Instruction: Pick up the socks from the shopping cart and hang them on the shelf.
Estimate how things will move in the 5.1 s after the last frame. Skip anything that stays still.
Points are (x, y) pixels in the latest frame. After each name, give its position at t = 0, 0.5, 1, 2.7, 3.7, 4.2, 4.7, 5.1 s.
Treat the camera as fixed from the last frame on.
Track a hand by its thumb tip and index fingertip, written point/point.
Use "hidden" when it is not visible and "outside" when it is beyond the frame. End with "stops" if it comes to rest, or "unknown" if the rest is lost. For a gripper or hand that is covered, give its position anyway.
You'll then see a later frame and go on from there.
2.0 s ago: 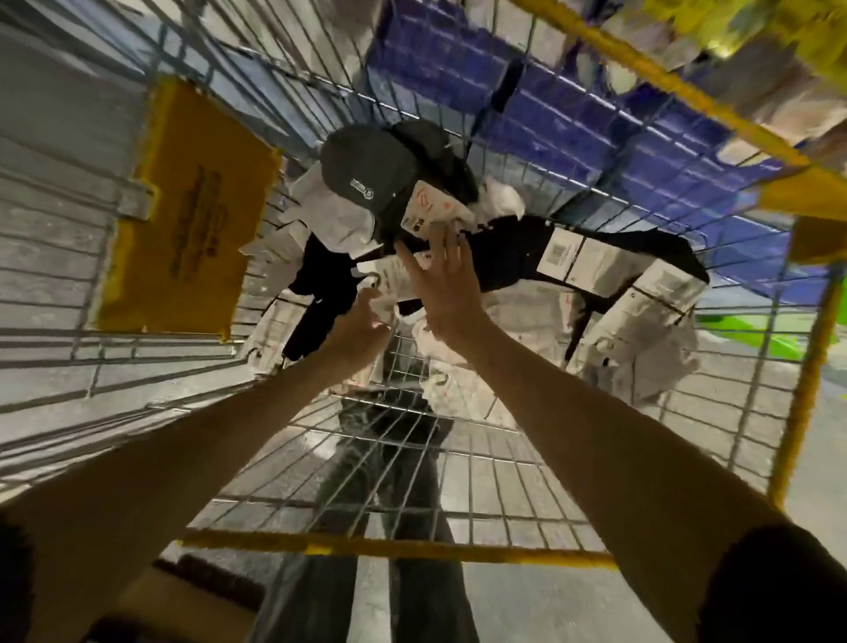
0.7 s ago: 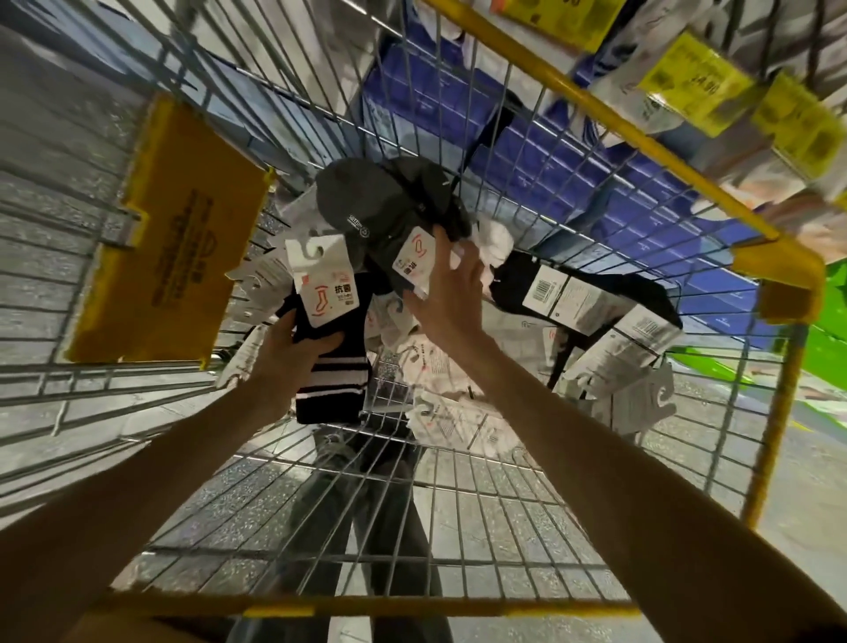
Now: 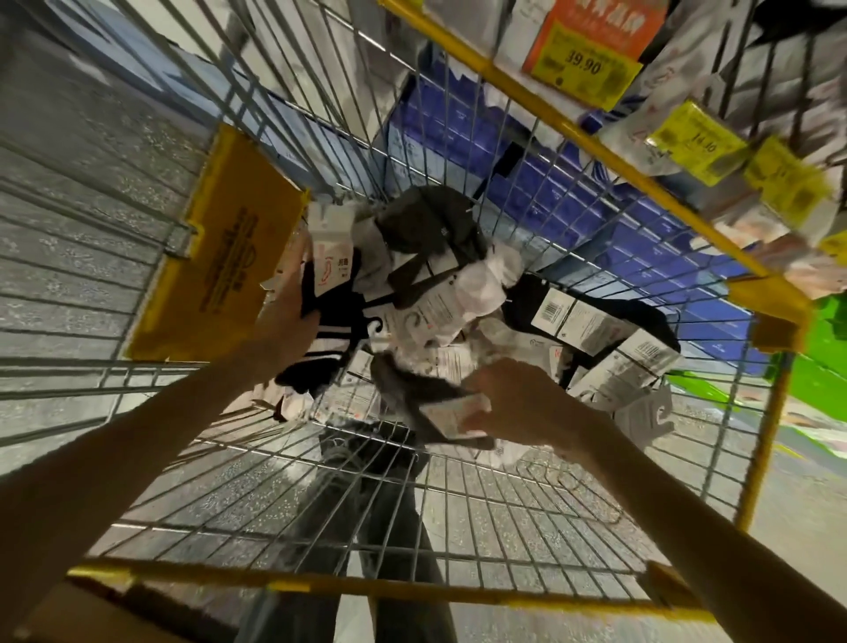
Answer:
black socks with white stripes: (327, 312) (355, 373) (348, 385) (415, 351) hidden hidden hidden hidden
dark gray socks: (429, 404) (404, 371) (379, 383) (447, 277) hidden hidden hidden hidden
light gray socks: (516, 345) (516, 345) (516, 345) (501, 404) hidden hidden hidden hidden
left hand: (315, 309)/(303, 232) (395, 335)/(409, 347) (395, 379)/(395, 358) (486, 312)/(490, 337) unknown
right hand: (461, 417)/(461, 398) (400, 360)/(412, 328) (504, 383)/(516, 328) (507, 434)/(456, 365) unknown

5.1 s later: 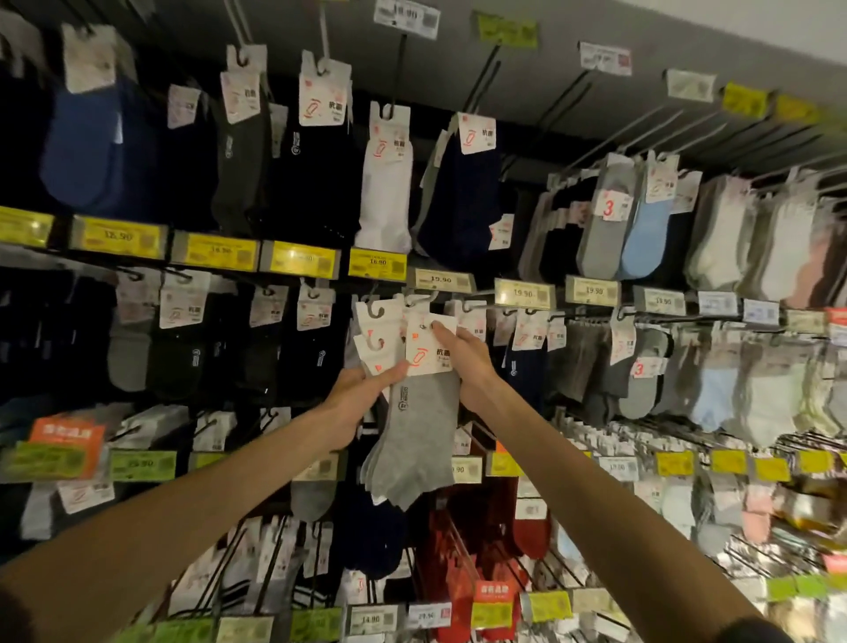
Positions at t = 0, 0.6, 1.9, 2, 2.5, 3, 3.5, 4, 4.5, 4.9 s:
black socks with white stripes: hidden hidden hidden hidden hidden hidden hidden (249, 462) (217, 532) (215, 503)
dark gray socks: (376, 391) (377, 365) (388, 388) (385, 394) (337, 422) (317, 418) (299, 417) (299, 449) (274, 542) (283, 532)
light gray socks: (417, 414) (419, 389) (430, 389) (429, 388) (413, 362) (410, 362) (407, 359) (403, 352) stops
left hand: (408, 364)/(406, 362) (402, 339)/(403, 347) (408, 340)/(405, 348) (401, 343)/(400, 351) (341, 366)/(337, 373) (323, 361)/(319, 366) (305, 358)/(305, 362) (293, 381)/(302, 393) (266, 452)/(281, 462) (230, 489)/(235, 453)
right hand: (429, 327)/(429, 332) (433, 299)/(434, 290) (433, 299)/(432, 294) (437, 299)/(434, 293) (430, 299)/(425, 295) (423, 302)/(429, 304) (416, 309)/(435, 312) (331, 370)/(333, 364) (274, 493)/(304, 461) (286, 488)/(309, 461)

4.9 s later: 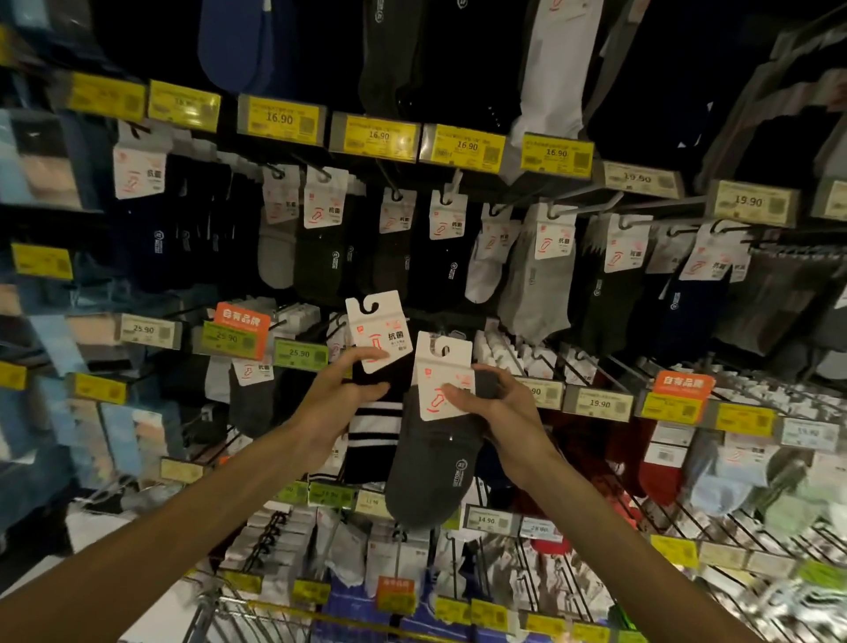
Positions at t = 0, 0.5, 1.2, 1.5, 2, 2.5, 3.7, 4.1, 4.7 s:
black socks with white stripes: (376, 398) (366, 394) (329, 337) (302, 289) (300, 288) (286, 287) (304, 272) (301, 277) (298, 278)
dark gray socks: (438, 435) (443, 431) (404, 355) (378, 271) (371, 268) (362, 262) (369, 262) (369, 265) (374, 258)
left hand: (388, 387)/(392, 354) (365, 380)/(375, 373) (335, 303)/(349, 269) (327, 219)/(333, 249) (356, 212)/(359, 230) (345, 210)/(352, 221) (354, 209)/(361, 220) (357, 204)/(359, 220) (322, 246)/(324, 248)
right hand: (443, 395)/(459, 372) (456, 384)/(465, 375) (406, 294)/(427, 277) (366, 215)/(384, 199) (374, 180)/(387, 197) (371, 162)/(373, 168) (376, 163)/(379, 159) (381, 170)/(387, 164) (390, 180)/(395, 192)

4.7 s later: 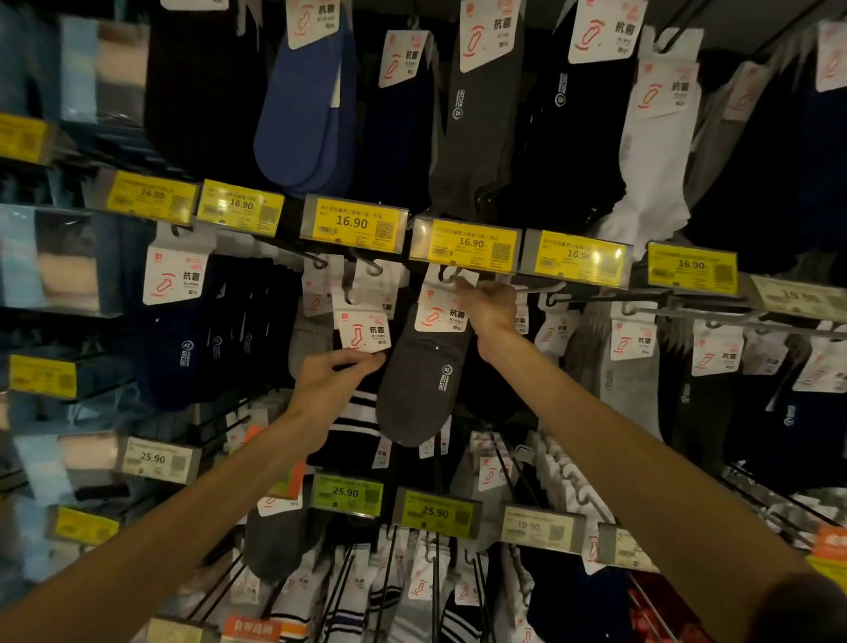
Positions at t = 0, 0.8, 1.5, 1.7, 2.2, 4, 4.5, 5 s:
black socks with white stripes: (351, 398) (356, 447) outside outside outside hidden hidden (466, 619)
left hand: (381, 358)/(382, 360) (369, 444)/(344, 368) outside outside outside unknown
right hand: (455, 277)/(462, 291) (454, 397)/(449, 382) outside outside outside unknown

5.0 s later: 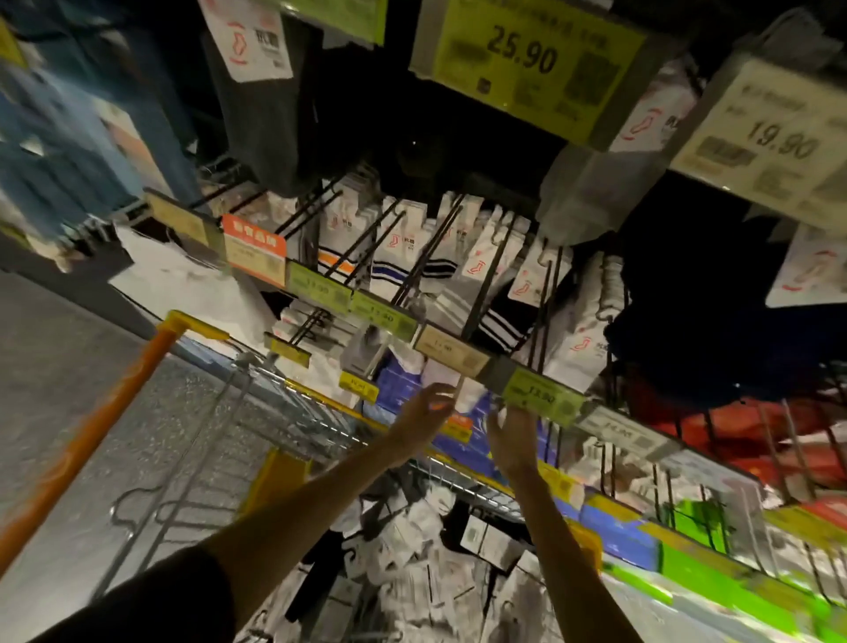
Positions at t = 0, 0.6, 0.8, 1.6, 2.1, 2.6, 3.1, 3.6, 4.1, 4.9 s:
white socks: hidden hidden hidden hidden (418, 608) (393, 590) (345, 618) (334, 602) (325, 566) (339, 539)
white socks: hidden hidden hidden hidden hidden hidden hidden (413, 598) (390, 554) (355, 563)
left hand: (452, 409)/(459, 398) (321, 591)/(336, 586) (309, 598)/(321, 594) (343, 633)/(357, 626) (338, 631)/(353, 623) (371, 599)/(372, 568) (364, 607)/(364, 592) (353, 603)/(346, 576) (327, 576)/(338, 540) (358, 583)/(354, 551)
right hand: (509, 405)/(516, 407) outside/(405, 627) outside/(392, 640) (400, 622)/(409, 570) (388, 627)/(405, 567) (416, 585)/(411, 559) (408, 563)/(398, 567) (414, 640)/(403, 626) (420, 536)/(427, 547) (362, 556)/(366, 565)

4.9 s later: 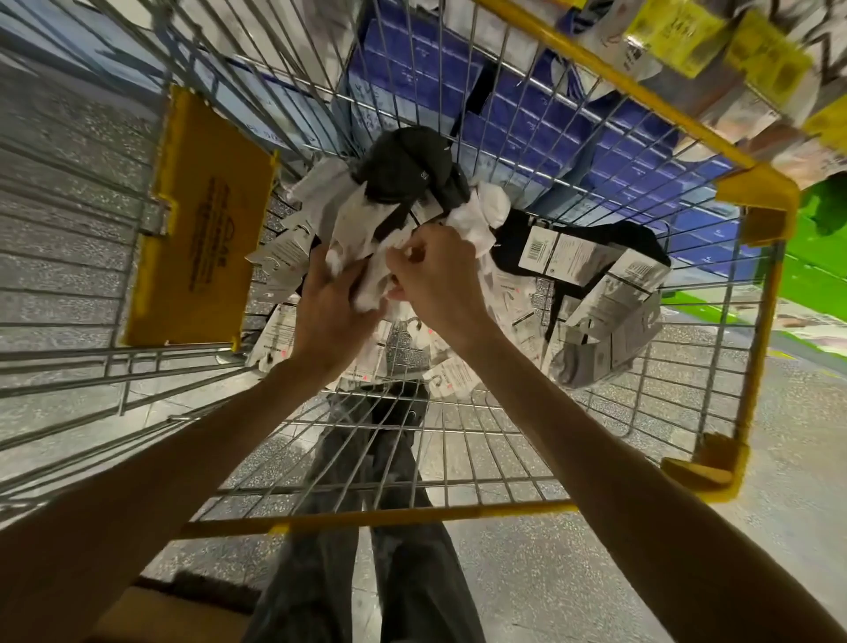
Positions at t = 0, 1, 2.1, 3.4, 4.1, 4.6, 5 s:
white socks: (347, 245) (332, 326) hidden hidden hidden hidden hidden
white socks: (377, 276) (355, 334) outside hidden hidden hidden hidden
left hand: (387, 298)/(372, 259) (359, 312)/(363, 296) unknown
right hand: (388, 250)/(397, 263) (484, 374)/(472, 339) unknown

